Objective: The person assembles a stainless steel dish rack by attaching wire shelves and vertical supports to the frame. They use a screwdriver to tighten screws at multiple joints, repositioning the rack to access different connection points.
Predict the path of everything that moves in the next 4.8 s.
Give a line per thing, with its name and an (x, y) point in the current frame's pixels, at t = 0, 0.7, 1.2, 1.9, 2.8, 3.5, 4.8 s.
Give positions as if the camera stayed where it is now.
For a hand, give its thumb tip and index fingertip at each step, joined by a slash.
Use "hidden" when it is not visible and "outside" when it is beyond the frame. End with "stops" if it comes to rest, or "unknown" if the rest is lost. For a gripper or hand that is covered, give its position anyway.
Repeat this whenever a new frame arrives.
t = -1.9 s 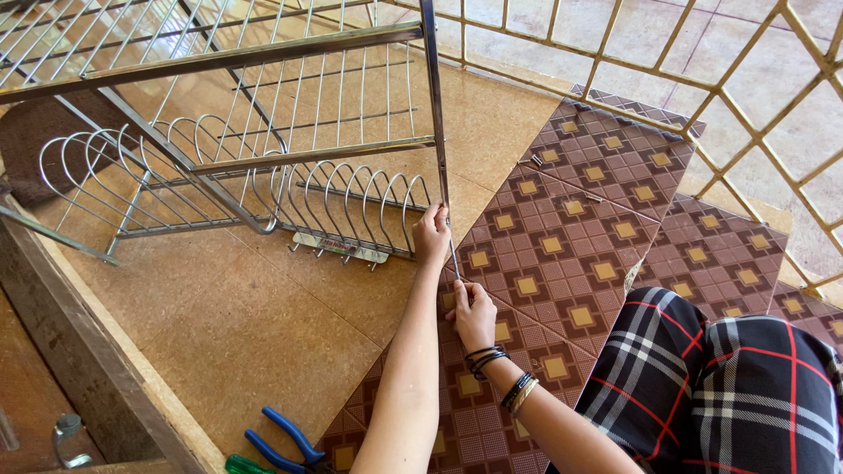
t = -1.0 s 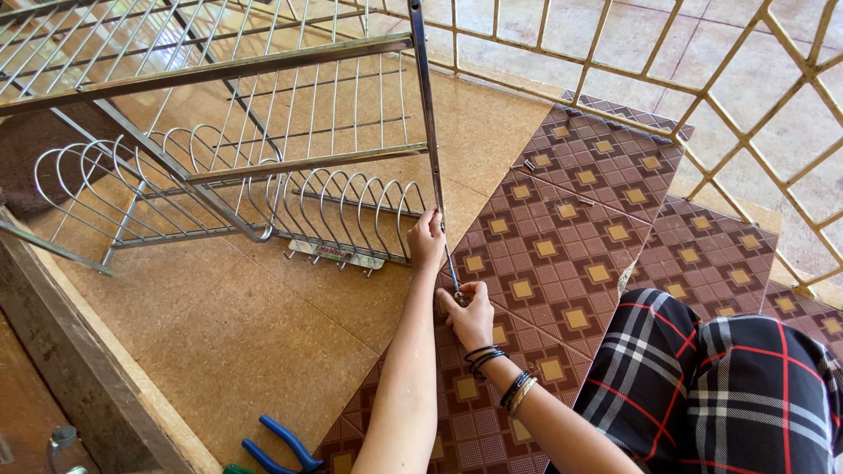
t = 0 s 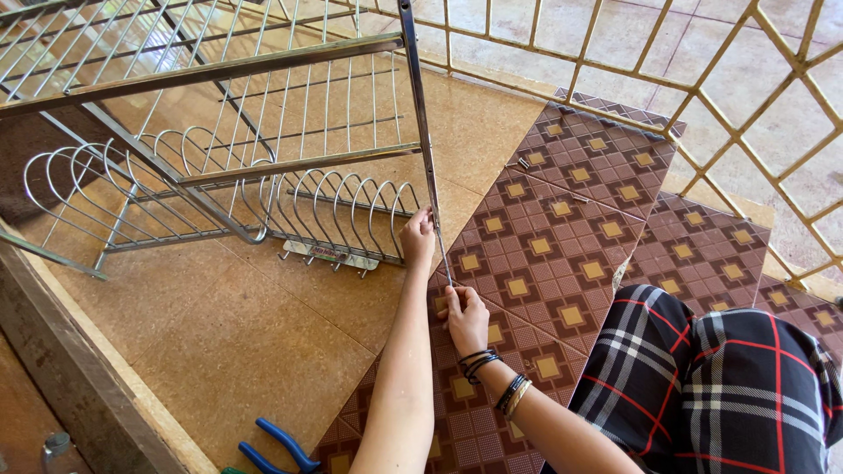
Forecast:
right hand: (448, 288)/(448, 296) (443, 287)/(454, 292) (446, 290)/(447, 290) (439, 293)/(442, 303) (464, 284)/(459, 306) (452, 294)/(462, 304) (453, 295)/(463, 302)

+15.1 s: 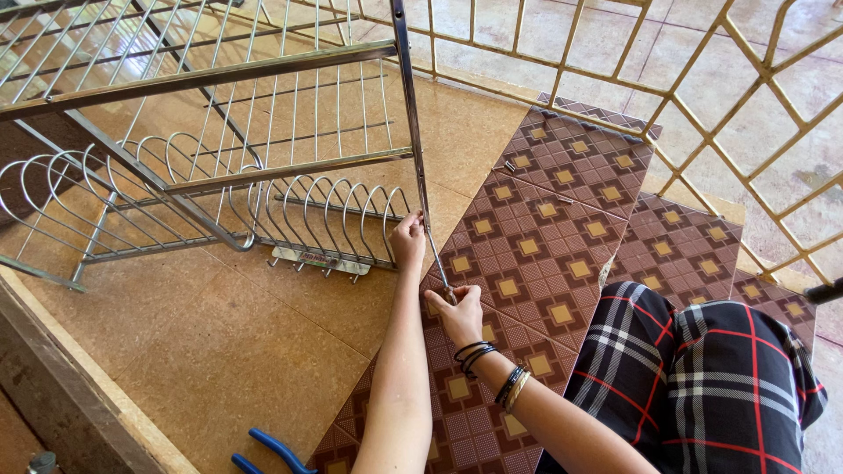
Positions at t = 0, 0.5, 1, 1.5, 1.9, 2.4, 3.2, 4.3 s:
stainless steel wire dish rack: (223, 153) (224, 155) (224, 154) (225, 155) (228, 158) (224, 153) (253, 153) (248, 181)
screwdriver with thin steel shaft and dark handle: (447, 284) (448, 283) (450, 283) (450, 281) (449, 279) (495, 251) (511, 209) (506, 209)
left hand: (416, 220)/(421, 211) (416, 223)/(420, 212) (416, 221)/(420, 213) (416, 219)/(420, 211) (417, 220)/(422, 212) (429, 229)/(416, 217) (430, 220)/(421, 227) (429, 255)/(421, 268)
right hand: (435, 290)/(456, 296) (444, 288)/(455, 302) (456, 281)/(444, 305) (454, 283)/(447, 305) (451, 279)/(453, 293) (495, 258)/(506, 252) (505, 227)/(516, 214) (491, 223)/(509, 213)

